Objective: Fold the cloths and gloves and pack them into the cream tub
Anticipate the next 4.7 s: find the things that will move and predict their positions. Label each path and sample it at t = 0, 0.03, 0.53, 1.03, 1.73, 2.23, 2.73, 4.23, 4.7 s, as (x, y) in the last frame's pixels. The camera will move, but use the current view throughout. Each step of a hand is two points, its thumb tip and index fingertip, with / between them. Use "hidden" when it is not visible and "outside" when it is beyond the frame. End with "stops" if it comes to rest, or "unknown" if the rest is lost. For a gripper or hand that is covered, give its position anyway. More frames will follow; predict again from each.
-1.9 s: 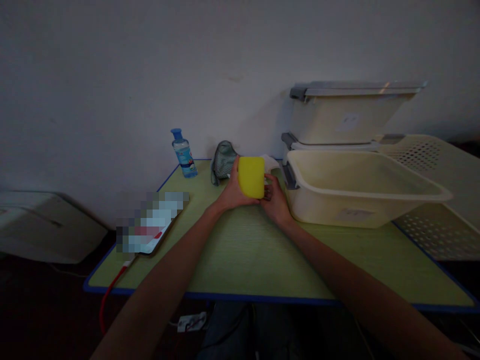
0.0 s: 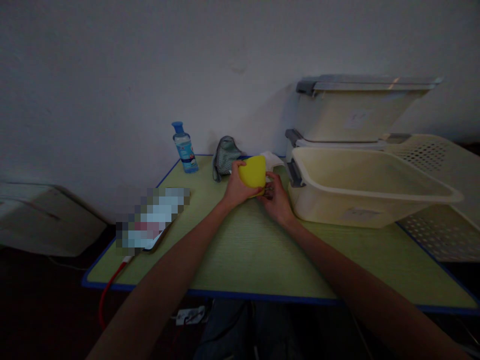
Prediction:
left hand: (262, 188)/(245, 166) (263, 188)/(245, 166) (261, 190)/(242, 161) (261, 204)/(243, 154) (259, 196)/(248, 161) (255, 191)/(248, 166) (254, 188)/(242, 161) (248, 176)/(246, 166) (249, 183)/(247, 168)
right hand: (259, 196)/(262, 174) (259, 196)/(263, 174) (266, 186)/(268, 170) unknown

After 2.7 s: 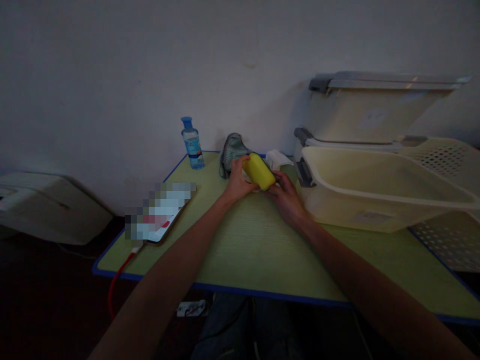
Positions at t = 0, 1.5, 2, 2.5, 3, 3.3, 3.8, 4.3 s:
yellow and green sponge: (259, 172) (262, 176) (263, 177) (260, 180) (259, 181) (259, 181) (259, 178) (317, 131)
left hand: (261, 186)/(250, 159) (256, 174)/(254, 164) (257, 181)/(255, 166) (257, 171)/(255, 170) (256, 172)/(255, 170) (256, 173)/(254, 170) (250, 163)/(256, 167) (281, 102)/(296, 119)
right hand: (268, 185)/(268, 172) (256, 198)/(269, 165) (258, 198)/(271, 164) (256, 202)/(266, 166) (255, 203)/(265, 168) (255, 203)/(265, 168) (253, 203)/(267, 166) (293, 186)/(304, 123)

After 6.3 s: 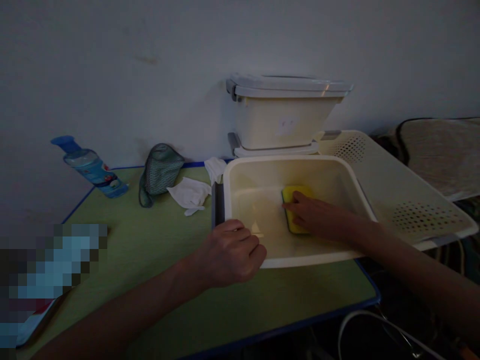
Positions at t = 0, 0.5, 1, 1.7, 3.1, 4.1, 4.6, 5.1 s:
white fabric glove: (190, 194) (190, 194) (190, 194) (190, 194) (185, 195) (170, 211) (173, 220) (155, 237)
open cream plastic tub: (296, 210) (298, 208) (296, 209) (293, 199) stops
left hand: (263, 240)/(249, 257) (261, 237)/(248, 252) (262, 239)/(247, 253) (267, 236)/(248, 233) (201, 199)/(206, 189) (187, 190)/(192, 191) (174, 203)/(172, 185) (171, 193)/(175, 185)

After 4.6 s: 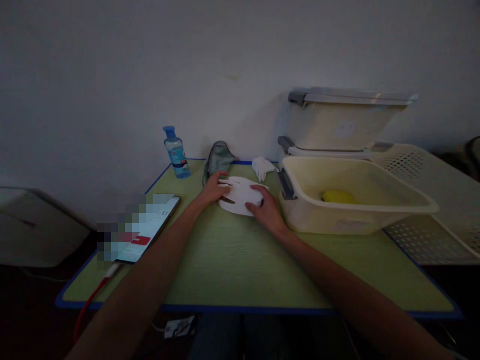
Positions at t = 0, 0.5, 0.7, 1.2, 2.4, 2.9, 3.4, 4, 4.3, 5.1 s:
white fabric glove: (241, 196) (235, 203) (234, 204) (233, 202) (234, 202) (229, 221) stops
white fabric glove: (263, 167) (263, 167) (263, 167) (263, 167) (263, 167) (263, 167) (258, 172) (251, 180) (253, 194) (238, 187)
left hand: (230, 189)/(229, 175) (230, 180)/(233, 174) (240, 196)/(239, 185) (245, 199)/(240, 184) (249, 201)/(243, 184) (255, 186)/(250, 167) unknown
right hand: (247, 204)/(248, 187) (236, 219)/(236, 223) (240, 215)/(235, 208) (245, 222)/(240, 214) (245, 225)/(242, 225) (246, 227)/(242, 225) (243, 227)/(241, 231) (239, 222)/(239, 218) (239, 221)/(238, 213) (244, 206)/(244, 187)

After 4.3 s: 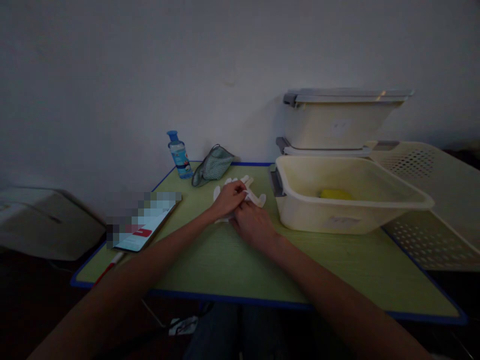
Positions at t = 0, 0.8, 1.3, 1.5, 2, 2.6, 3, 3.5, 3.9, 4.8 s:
white fabric glove: (249, 192) (234, 185) (233, 191) (242, 189) (235, 198) (235, 196) (229, 196) (230, 188) (196, 165) (233, 199)
left hand: (244, 192)/(245, 193) (228, 182)/(234, 182) (207, 168)/(232, 178) (209, 171)/(233, 177) (223, 178)/(225, 184) (224, 172)/(226, 182) (216, 173)/(219, 179) (218, 170)/(219, 172) (190, 159)/(193, 158) (212, 189)/(222, 189)
right hand: (234, 217)/(234, 211) (238, 203)/(238, 184) (240, 192)/(239, 186) (244, 189)/(244, 182) (230, 203)/(236, 194) (232, 200)/(235, 189) (224, 219)/(227, 200) (241, 189)/(242, 187) (246, 188)/(248, 186) (243, 202)/(240, 198)

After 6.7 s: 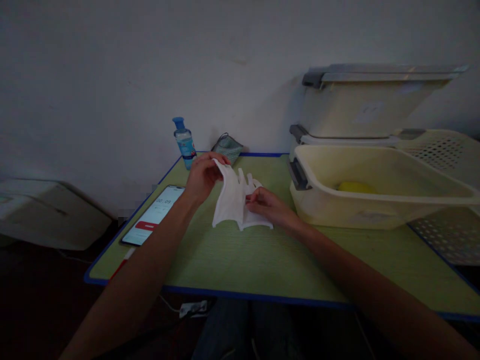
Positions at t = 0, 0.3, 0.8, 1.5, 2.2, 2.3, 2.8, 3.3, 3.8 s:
white fabric glove: (227, 208) (227, 208) (227, 208) (246, 208) (239, 199) (239, 199) (240, 196) stops
left hand: (218, 161)/(222, 165) (228, 170)/(232, 174) (219, 181)/(229, 181) (236, 226)/(237, 223) (234, 210)/(238, 217) (234, 207)/(238, 212) (239, 211)/(238, 197) (236, 203)/(236, 197) (236, 200)/(235, 197)
right hand: (247, 206)/(254, 202) (258, 198)/(256, 190) (261, 205)/(255, 198) (266, 210)/(255, 209) (258, 215)/(248, 215) (257, 215)/(245, 207) (259, 194)/(263, 192) (254, 204)/(253, 205) (254, 197)/(260, 205)

